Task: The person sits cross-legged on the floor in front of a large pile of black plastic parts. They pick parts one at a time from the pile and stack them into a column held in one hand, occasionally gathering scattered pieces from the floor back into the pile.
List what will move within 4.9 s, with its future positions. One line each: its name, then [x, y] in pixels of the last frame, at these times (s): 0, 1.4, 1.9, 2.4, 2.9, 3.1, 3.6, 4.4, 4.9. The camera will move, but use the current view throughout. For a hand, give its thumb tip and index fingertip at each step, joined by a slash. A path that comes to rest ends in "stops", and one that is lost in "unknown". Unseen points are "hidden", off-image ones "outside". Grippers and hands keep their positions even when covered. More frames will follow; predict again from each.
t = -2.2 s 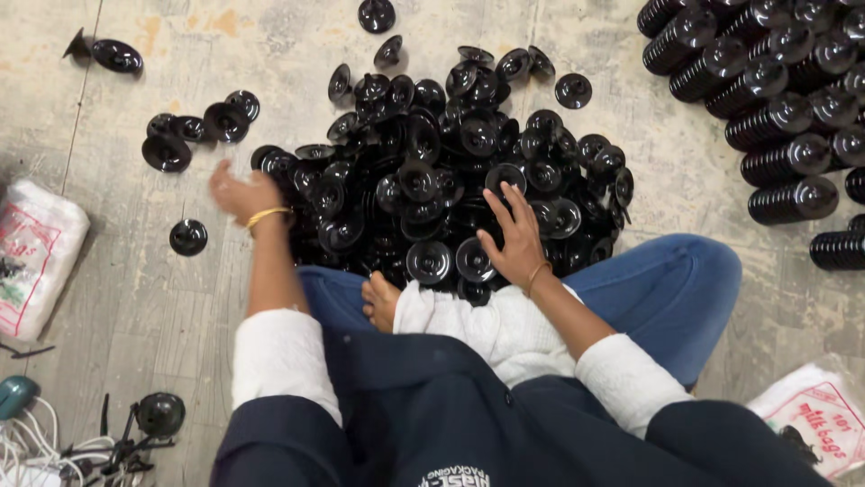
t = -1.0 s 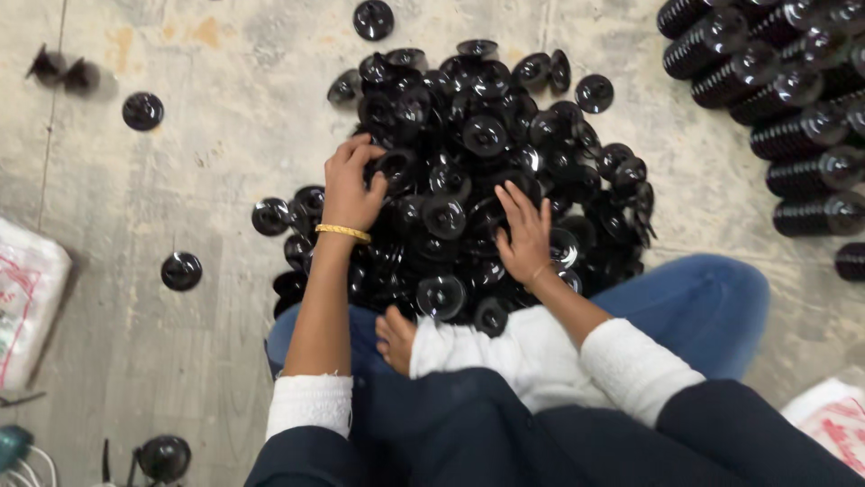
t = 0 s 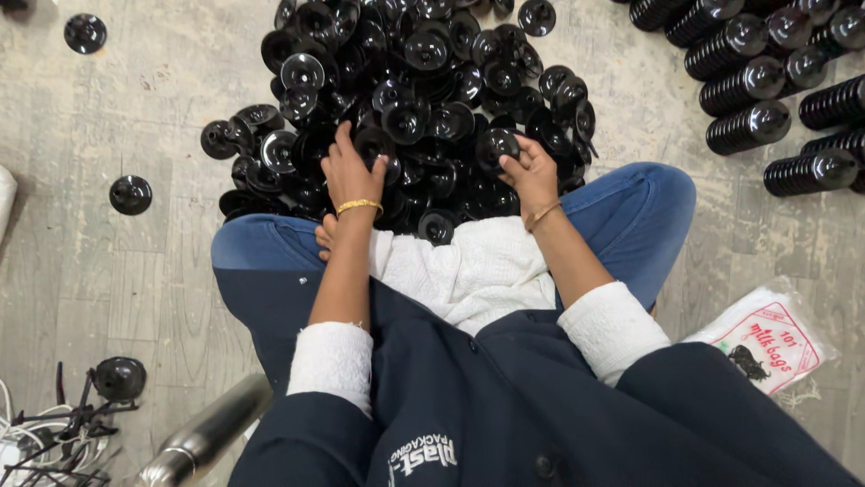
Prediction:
stack of black plastic discs: [374, 146] [327, 140] [364, 146] [405, 134] [394, 103] [390, 99] [337, 116] [375, 136] [406, 148]
black plastic disc: [496, 149] [487, 157] [458, 139] hidden hidden hidden hidden hidden hidden
left hand: [385, 159]/[345, 120] [332, 126]/[313, 110] [354, 135]/[348, 107] [397, 146]/[390, 113] [413, 103]/[393, 71] [408, 96]/[390, 68] [354, 108]/[333, 85] [403, 145]/[379, 105] [410, 135]/[403, 112]
right hand: [503, 158]/[507, 139] [495, 161]/[495, 149] [473, 151]/[471, 140] [430, 140]/[420, 112] [427, 151]/[414, 98] [418, 145]/[408, 89] [456, 135]/[448, 114] [455, 139]/[453, 127] [432, 160]/[427, 141]

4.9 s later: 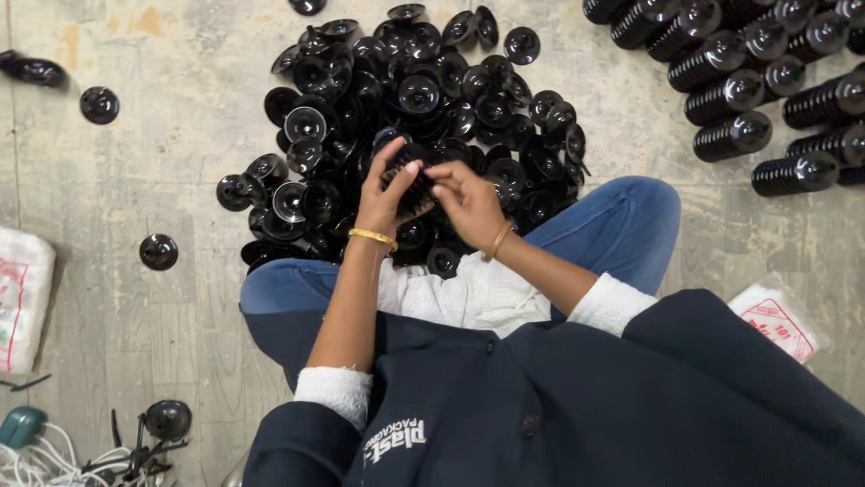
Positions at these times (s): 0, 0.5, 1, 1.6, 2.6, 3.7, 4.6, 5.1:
stack of black plastic discs: [409, 180] [397, 167] [410, 177] [416, 200] [425, 180] [404, 180] [393, 179] [406, 174]
black plastic disc: hidden [515, 136] [422, 154] hidden hidden hidden hidden hidden
black plastic disc: hidden hidden hidden hidden hidden hidden [453, 152] [422, 152]
left hand: [413, 169]/[404, 145] [390, 157]/[384, 143] [397, 162]/[401, 139] [406, 186]/[417, 164] [424, 173]/[419, 134] [392, 167]/[395, 149] [370, 161]/[383, 146] [382, 156]/[396, 145]
right hand: [435, 189]/[429, 171] [520, 151]/[519, 121] [436, 183]/[422, 141] [450, 206]/[436, 172] [449, 143]/[425, 132] [491, 132]/[489, 118] [470, 154]/[467, 137] [438, 163]/[428, 147]

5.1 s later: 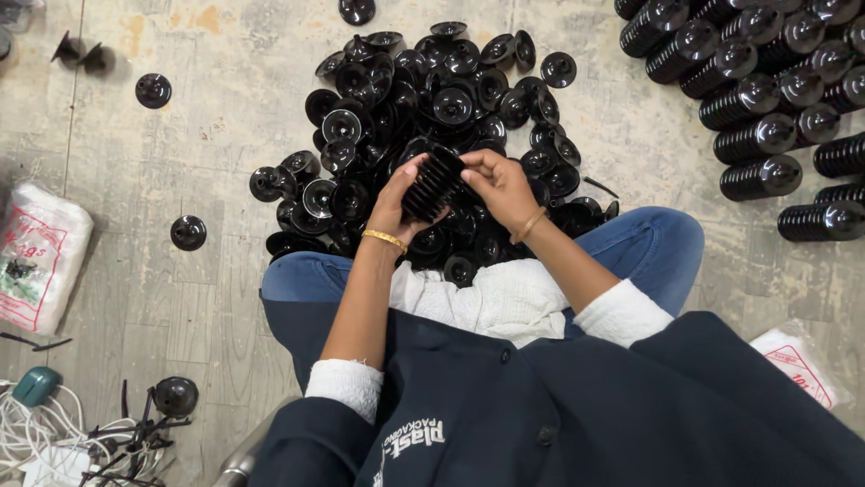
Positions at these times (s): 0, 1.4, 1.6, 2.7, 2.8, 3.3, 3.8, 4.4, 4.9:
left hand: [411, 166]/[426, 156] [399, 183]/[396, 168] [388, 185]/[385, 174] [427, 185]/[422, 169] [427, 191]/[423, 171] [438, 185]/[426, 161] [452, 179]/[436, 150] [440, 183]/[429, 166] [440, 178]/[425, 154]
right hand: [464, 177]/[456, 162] [514, 171]/[509, 159] [471, 200]/[473, 175] [454, 208]/[445, 183] [456, 220]/[442, 191] [478, 180]/[474, 167] [463, 190]/[456, 178] [473, 158]/[459, 136] [466, 169]/[476, 138]

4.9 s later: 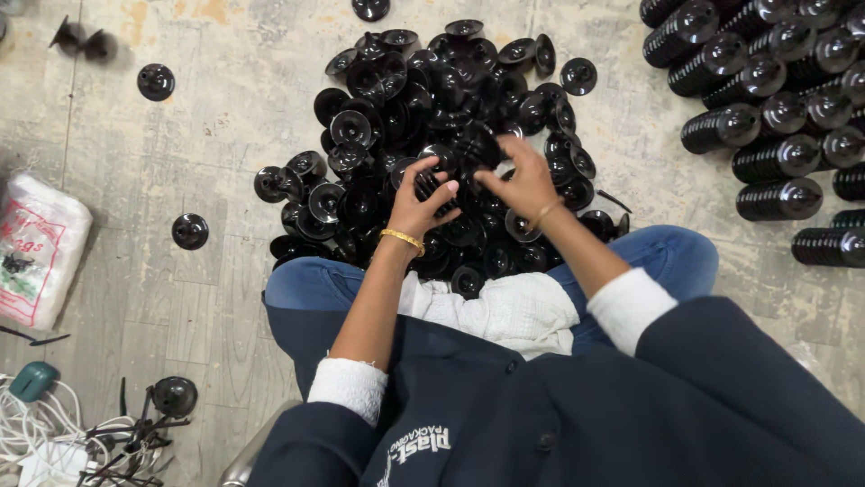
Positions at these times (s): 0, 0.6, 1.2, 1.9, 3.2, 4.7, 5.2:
stack of black plastic discs: [435, 184] [451, 190] [450, 197] [465, 183] [451, 212] [432, 196] [455, 197]
short stack of black plastic discs: [477, 146] [487, 169] [489, 182] [499, 170] hidden hidden hidden
left hand: [454, 188]/[438, 161] [468, 200]/[460, 164] [465, 202]/[461, 169] [482, 203]/[467, 152] [436, 204]/[442, 185] [434, 181]/[431, 169] [445, 182]/[448, 171]
right hand: [480, 178]/[491, 147] [499, 195]/[491, 171] [502, 189]/[503, 176] [508, 184]/[508, 167] [471, 234]/[470, 200] [502, 147]/[504, 134] [504, 191]/[492, 172]

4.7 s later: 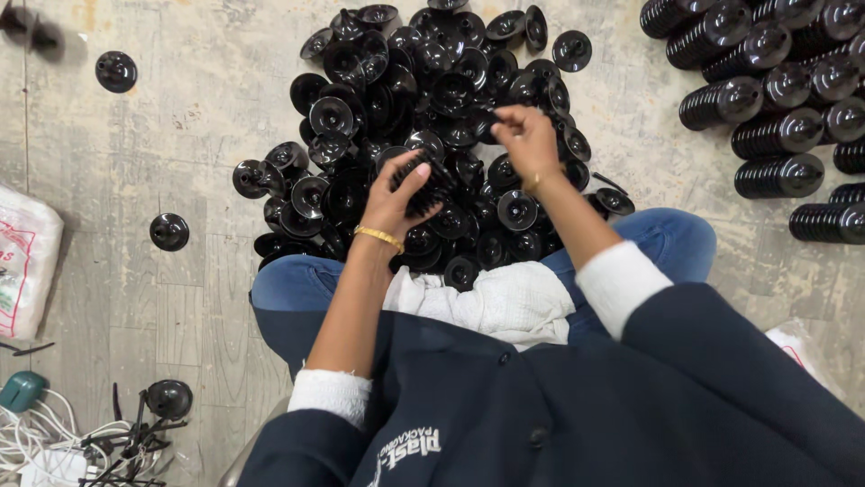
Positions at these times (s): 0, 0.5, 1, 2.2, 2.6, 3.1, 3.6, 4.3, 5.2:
stack of black plastic discs: [422, 183] [447, 184] [439, 185] [459, 222] [465, 227] [470, 200] [657, 103] hidden hidden
black plastic disc: hidden [503, 170] [504, 151] hidden hidden hidden hidden hidden hidden
left hand: [424, 168]/[420, 154] [435, 168]/[438, 155] [432, 169]/[431, 154] [450, 222]/[452, 194] [455, 224]/[457, 201] [442, 181]/[457, 169] [420, 194]/[410, 165] [399, 183]/[368, 143] [423, 179]/[414, 154]
right hand: [494, 127]/[496, 112] [497, 175]/[484, 154] [510, 163]/[509, 146] [478, 194]/[454, 175] [475, 198]/[445, 186] [507, 211]/[494, 174] [626, 102]/[682, 79] [571, 142]/[606, 118] [504, 185]/[506, 159]

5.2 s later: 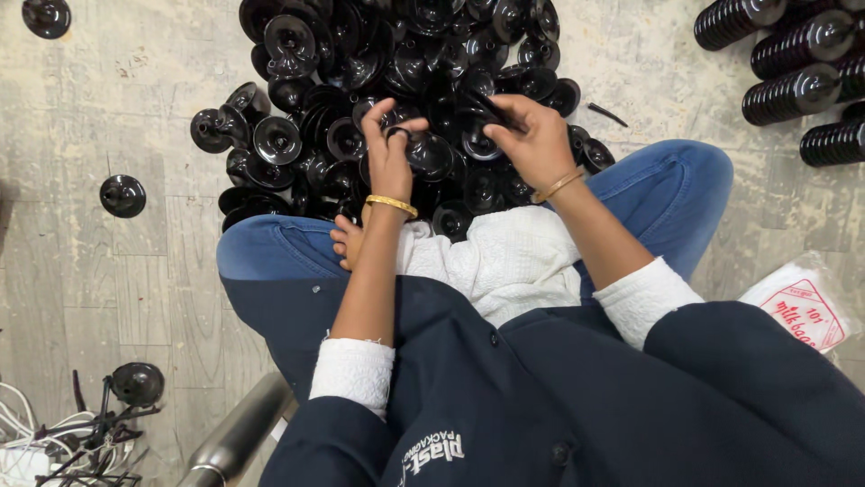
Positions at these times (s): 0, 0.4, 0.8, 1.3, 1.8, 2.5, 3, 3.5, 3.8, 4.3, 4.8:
stack of black plastic discs: [487, 111] [485, 92] [444, 123] [441, 128] [448, 129] [448, 138] [438, 141] [421, 138] [414, 141] stops
left hand: [402, 133]/[391, 106] [425, 129]/[402, 94] [430, 125]/[429, 101] [437, 128]/[428, 99] [457, 143]/[433, 96] [465, 149]/[439, 100] [470, 149]/[439, 107] [434, 136]/[412, 105] [427, 134]/[411, 110] [423, 129]/[406, 106] [420, 129]/[406, 105]
right hand: [489, 132]/[489, 103] [485, 115]/[493, 84] [451, 143]/[452, 107] [459, 147]/[456, 116] [464, 150]/[460, 120] [470, 160]/[463, 131] [493, 95]/[506, 68] [451, 141]/[441, 119] [451, 155]/[434, 133] [469, 87]/[460, 74] [458, 95]/[476, 62]

